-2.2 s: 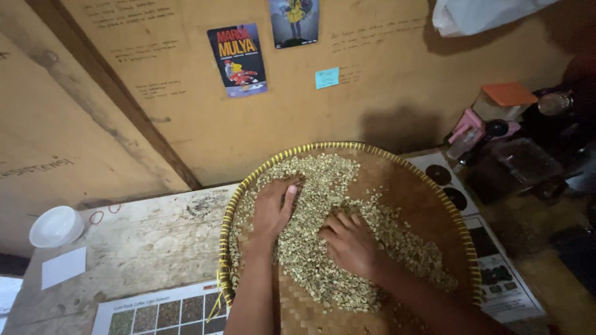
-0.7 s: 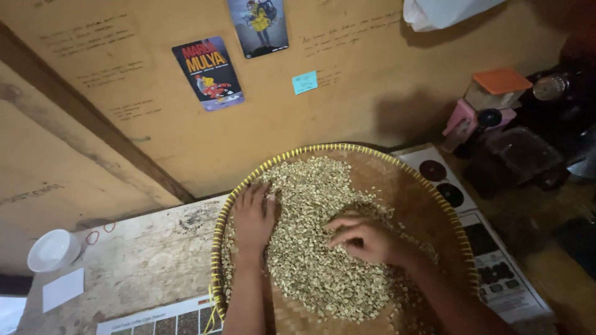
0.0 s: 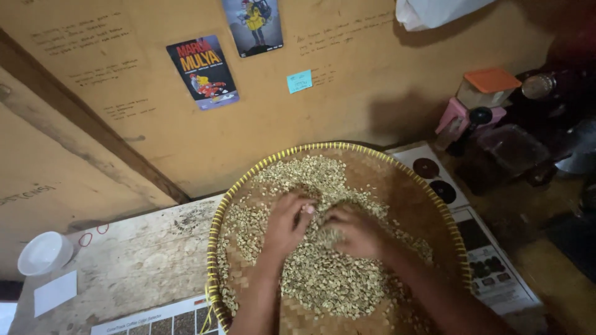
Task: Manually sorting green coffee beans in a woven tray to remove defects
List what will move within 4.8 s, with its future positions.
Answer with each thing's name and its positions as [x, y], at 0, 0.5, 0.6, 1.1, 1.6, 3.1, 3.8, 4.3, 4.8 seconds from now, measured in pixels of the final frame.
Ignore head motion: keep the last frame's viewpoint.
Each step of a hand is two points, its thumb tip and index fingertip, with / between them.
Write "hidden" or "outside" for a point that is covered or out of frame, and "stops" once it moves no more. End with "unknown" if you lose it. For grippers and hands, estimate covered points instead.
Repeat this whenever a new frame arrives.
pile of green coffee beans: [319, 240] [317, 238] [319, 238] [318, 237] [314, 238] [323, 243] [328, 237] [330, 232] [330, 226]
left hand: [315, 207]/[318, 201] [311, 224]/[312, 211] [297, 217]/[301, 205] [279, 202]/[280, 195] [277, 195]/[278, 185] [316, 226]/[322, 215] [275, 203]/[277, 197] [244, 197]/[246, 186] [226, 198]/[229, 187]
right hand: [329, 248]/[322, 232] [341, 218]/[337, 202] [334, 221]/[336, 208] [331, 191]/[329, 171] [315, 254]/[306, 243] [349, 238]/[349, 220] [321, 286]/[306, 270] [288, 280]/[274, 266] [256, 289]/[243, 266]

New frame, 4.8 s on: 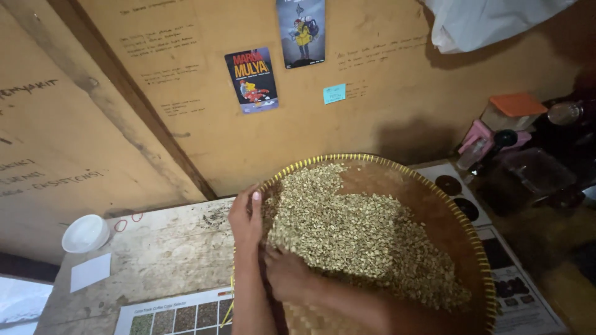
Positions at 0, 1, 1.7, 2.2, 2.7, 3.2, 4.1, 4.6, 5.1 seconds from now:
pile of green coffee beans: [349, 233] [344, 231] [345, 240] [341, 242] [349, 236] [351, 234] [351, 231] [351, 234] [351, 242]
left hand: [256, 195]/[259, 186] [260, 198]/[265, 193] [282, 201]/[280, 192] [355, 229]/[359, 216] [318, 210]/[326, 201] stops
right hand: [274, 289]/[263, 265] [262, 281]/[247, 257] [317, 232]/[315, 217] [364, 229]/[361, 221] [345, 264]/[335, 257] [335, 280]/[328, 275] [321, 294]/[318, 288] [328, 286]/[333, 291] [552, 209]/[552, 205]

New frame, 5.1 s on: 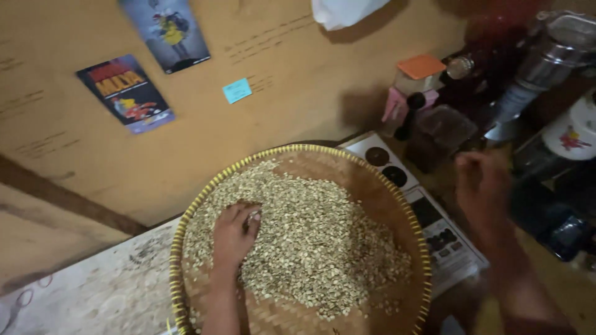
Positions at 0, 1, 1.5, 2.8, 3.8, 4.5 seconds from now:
pile of green coffee beans: [296, 237] [294, 237] [286, 240] [286, 245] [285, 248] [293, 245]
left hand: [257, 218]/[260, 207] [250, 214]/[254, 206] [244, 208]/[244, 200] [268, 228]/[272, 214] [225, 207]/[228, 197] [235, 212]/[234, 201]
right hand: [460, 162]/[461, 158] [314, 271]/[301, 238] [278, 231]/[272, 216] [304, 239]/[298, 217] [274, 260]/[270, 245] [301, 273]/[290, 258]

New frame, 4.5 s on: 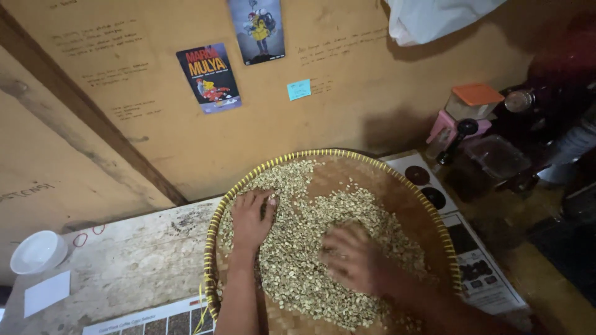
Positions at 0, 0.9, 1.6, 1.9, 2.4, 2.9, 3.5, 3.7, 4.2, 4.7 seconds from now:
left hand: [272, 202]/[273, 192] [324, 229]/[328, 215] [278, 210]/[269, 194] [316, 228]/[318, 210] [268, 192]/[266, 185] [260, 191]/[261, 181] stops
right hand: [327, 272]/[319, 255] [345, 238]/[342, 216] [344, 246]/[336, 225] [346, 230]/[341, 217] [297, 192]/[299, 172] [282, 261]/[268, 245] [302, 277]/[296, 267] [316, 257]/[322, 253] [284, 234]/[291, 234] [283, 236]/[289, 235]

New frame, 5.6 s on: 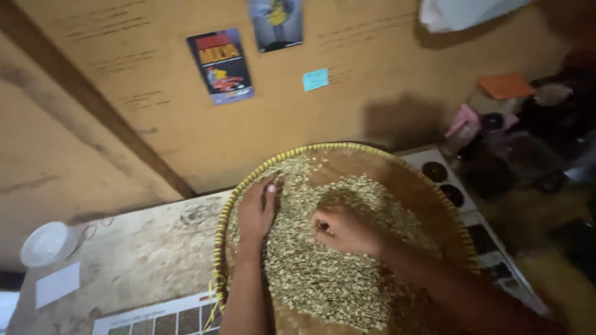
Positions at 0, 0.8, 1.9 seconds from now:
pile of green coffee beans: [331, 247] [334, 243] [333, 232]
right hand: [317, 226]/[318, 228] [546, 221]/[536, 211] [308, 287]/[295, 272]

